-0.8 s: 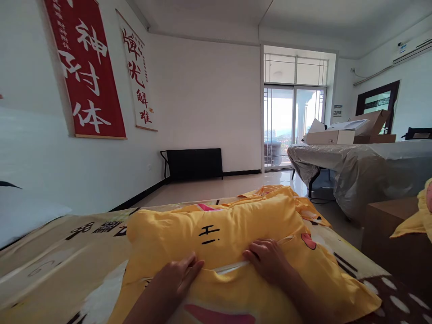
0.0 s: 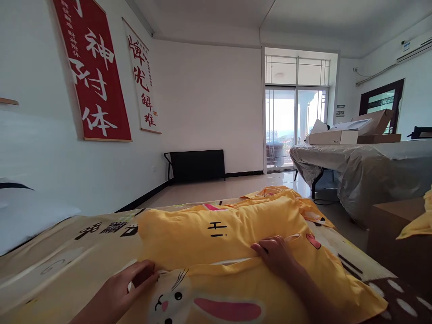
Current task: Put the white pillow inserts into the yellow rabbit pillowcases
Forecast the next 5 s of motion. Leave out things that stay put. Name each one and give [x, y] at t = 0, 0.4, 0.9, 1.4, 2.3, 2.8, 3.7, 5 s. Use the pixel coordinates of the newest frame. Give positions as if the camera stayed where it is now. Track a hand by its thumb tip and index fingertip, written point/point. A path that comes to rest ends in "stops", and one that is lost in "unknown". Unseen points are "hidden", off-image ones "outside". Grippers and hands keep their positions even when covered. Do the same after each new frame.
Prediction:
left hand: [160, 275]/[157, 282] [161, 280]/[147, 289] [157, 276]/[148, 284] [149, 275]/[154, 271] [137, 288]/[143, 292] unknown
right hand: [253, 243]/[262, 259] [253, 242]/[262, 259] [254, 243]/[263, 259] [254, 242]/[264, 257] [259, 240]/[268, 253] [293, 240]/[290, 238] [302, 239]/[295, 244] [325, 260]/[321, 268]

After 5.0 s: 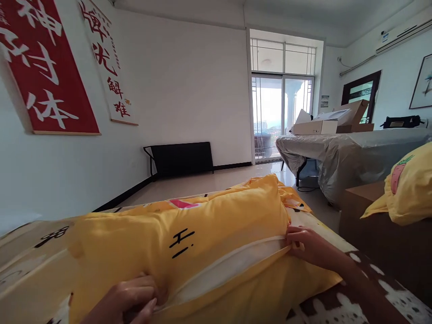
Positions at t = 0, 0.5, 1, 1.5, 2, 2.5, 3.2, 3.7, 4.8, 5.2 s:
yellow rabbit pillowcase with white insert: [199, 261] [207, 252] [202, 254] [202, 255] [202, 252] [201, 255] [200, 257] [201, 258] stops
right hand: [295, 246]/[291, 253] [301, 247]/[291, 247] [285, 236]/[289, 236] [281, 236]/[294, 248] [283, 236]/[293, 248] [283, 243]/[293, 254] [283, 243]/[295, 253] [283, 245]/[294, 255] [289, 241]/[288, 242] [296, 240]/[294, 244]

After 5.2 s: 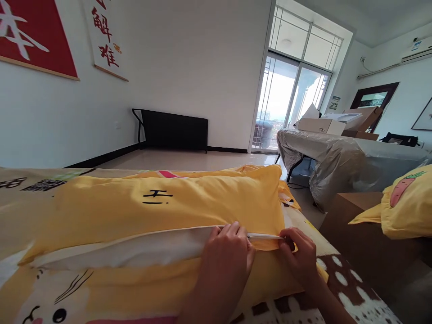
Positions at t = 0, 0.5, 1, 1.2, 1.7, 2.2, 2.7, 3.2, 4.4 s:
yellow rabbit pillowcase with white insert: [172, 247] [175, 246] [174, 244] [178, 249] [162, 268] [167, 262] [168, 257] [170, 259] [172, 260]
left hand: [241, 240]/[245, 250] [233, 242]/[234, 256] [214, 241]/[215, 254] [188, 254]/[190, 263] [170, 296]/[180, 298] [170, 269]/[177, 276] [126, 291]/[137, 304] [148, 276]/[155, 285] [163, 260]/[169, 269]
right hand: [285, 240]/[282, 244] [284, 239]/[282, 245] [286, 237]/[285, 243] [284, 238]/[283, 244] [228, 253]/[215, 256] [183, 259]/[179, 269] [190, 248]/[187, 257] [188, 251]/[187, 259] [181, 256]/[182, 264]

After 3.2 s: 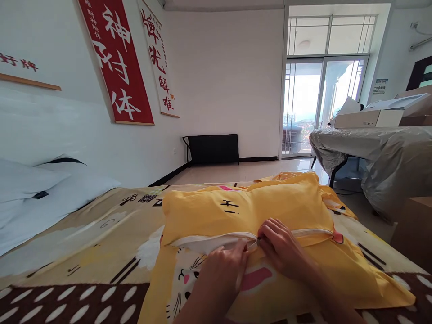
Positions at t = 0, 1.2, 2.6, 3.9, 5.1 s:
left hand: [242, 252]/[245, 260] [247, 243]/[251, 251] [203, 233]/[206, 242] [178, 245]/[180, 254] [172, 244]/[172, 252]
right hand: [262, 239]/[262, 245] [259, 242]/[260, 249] [264, 231]/[265, 238] [195, 248]/[189, 252] [198, 248]/[192, 255]

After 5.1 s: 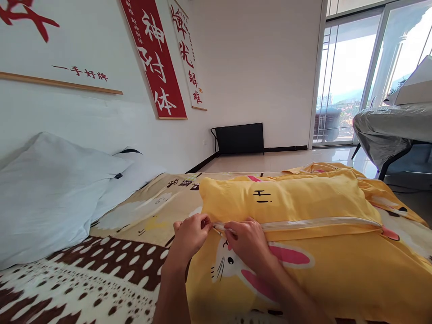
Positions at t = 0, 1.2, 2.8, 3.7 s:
left hand: [208, 223]/[208, 230] [216, 224]/[213, 229] [219, 222]/[214, 215] [209, 205]/[213, 203]
right hand: [230, 230]/[225, 235] [238, 230]/[226, 227] [378, 238]/[378, 230] [381, 205]/[372, 199]

